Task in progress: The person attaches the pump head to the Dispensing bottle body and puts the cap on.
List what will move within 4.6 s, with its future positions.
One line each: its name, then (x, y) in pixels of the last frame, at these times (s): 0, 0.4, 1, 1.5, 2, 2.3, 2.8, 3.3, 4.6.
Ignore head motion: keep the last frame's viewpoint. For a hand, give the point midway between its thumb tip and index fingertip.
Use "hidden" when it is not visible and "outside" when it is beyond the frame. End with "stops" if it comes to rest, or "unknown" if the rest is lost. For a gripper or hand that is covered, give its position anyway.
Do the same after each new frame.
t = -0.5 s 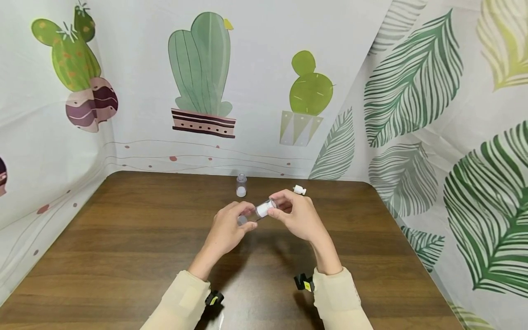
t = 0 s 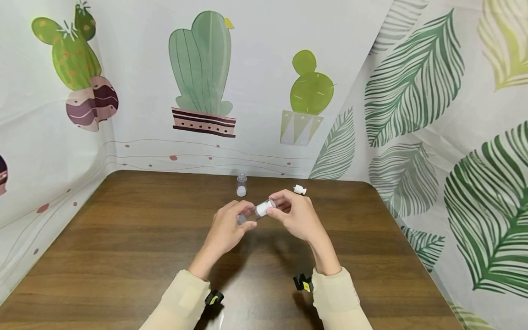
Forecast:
clear bottle with white pump: (254, 214) (255, 213) (253, 207) (231, 191) (215, 179) (207, 176) (202, 177) (196, 180) (196, 181)
clear plastic cap: (266, 207) (268, 207) (263, 200) (238, 181) (218, 168) (206, 165) (201, 166) (195, 169) (194, 171)
left hand: (257, 218) (259, 219) (255, 214) (235, 196) (219, 183) (210, 179) (203, 179) (197, 182) (195, 192)
right hand: (270, 206) (272, 205) (271, 201) (276, 204) (281, 212) (285, 211) (286, 214) (287, 216) (300, 202)

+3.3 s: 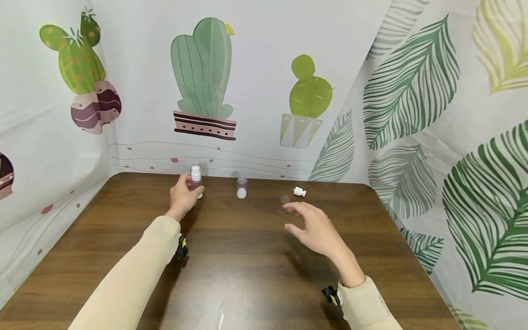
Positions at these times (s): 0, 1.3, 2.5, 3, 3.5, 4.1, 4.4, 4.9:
left hand: (198, 184) (196, 194) (238, 189) (244, 187) (244, 189) (245, 191) (244, 194) (245, 199)
right hand: (286, 217) (299, 203) (305, 194) (308, 196) (308, 195) (309, 188) (311, 186) (308, 184)

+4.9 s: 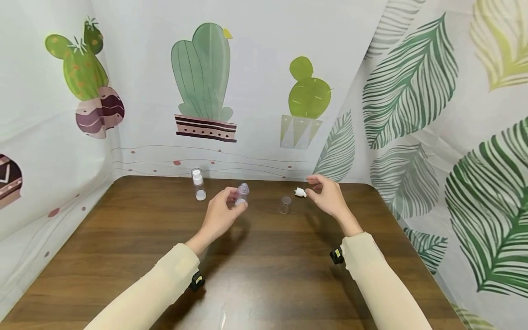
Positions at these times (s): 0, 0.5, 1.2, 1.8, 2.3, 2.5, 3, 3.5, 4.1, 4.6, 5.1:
clear bottle body: (242, 195) (240, 201) (240, 206) (241, 207) (238, 206) (236, 206) (235, 204) (234, 202) (234, 204) (237, 206) (239, 208)
white pump head: (300, 192) (300, 192) (300, 192) (301, 192) (303, 190) (304, 188) (301, 185) (292, 184) (279, 190) (271, 194) (268, 195)
left hand: (245, 200) (243, 205) (243, 210) (245, 212) (242, 211) (240, 209) (239, 206) (238, 205) (237, 206) (240, 208) (242, 210)
right hand: (309, 184) (306, 184) (304, 191) (301, 193) (304, 191) (306, 189) (302, 185) (291, 184) (279, 191) (271, 196) (268, 196)

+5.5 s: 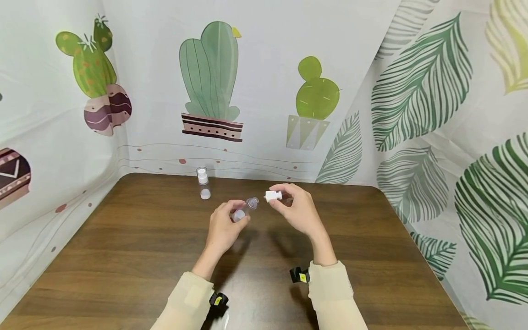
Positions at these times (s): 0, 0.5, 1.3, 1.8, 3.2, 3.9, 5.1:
white pump head: (273, 195) (271, 198) (267, 199) (265, 201) (265, 206) stops
right hand: (273, 196) (269, 199) (267, 202) (265, 202) (264, 207) stops

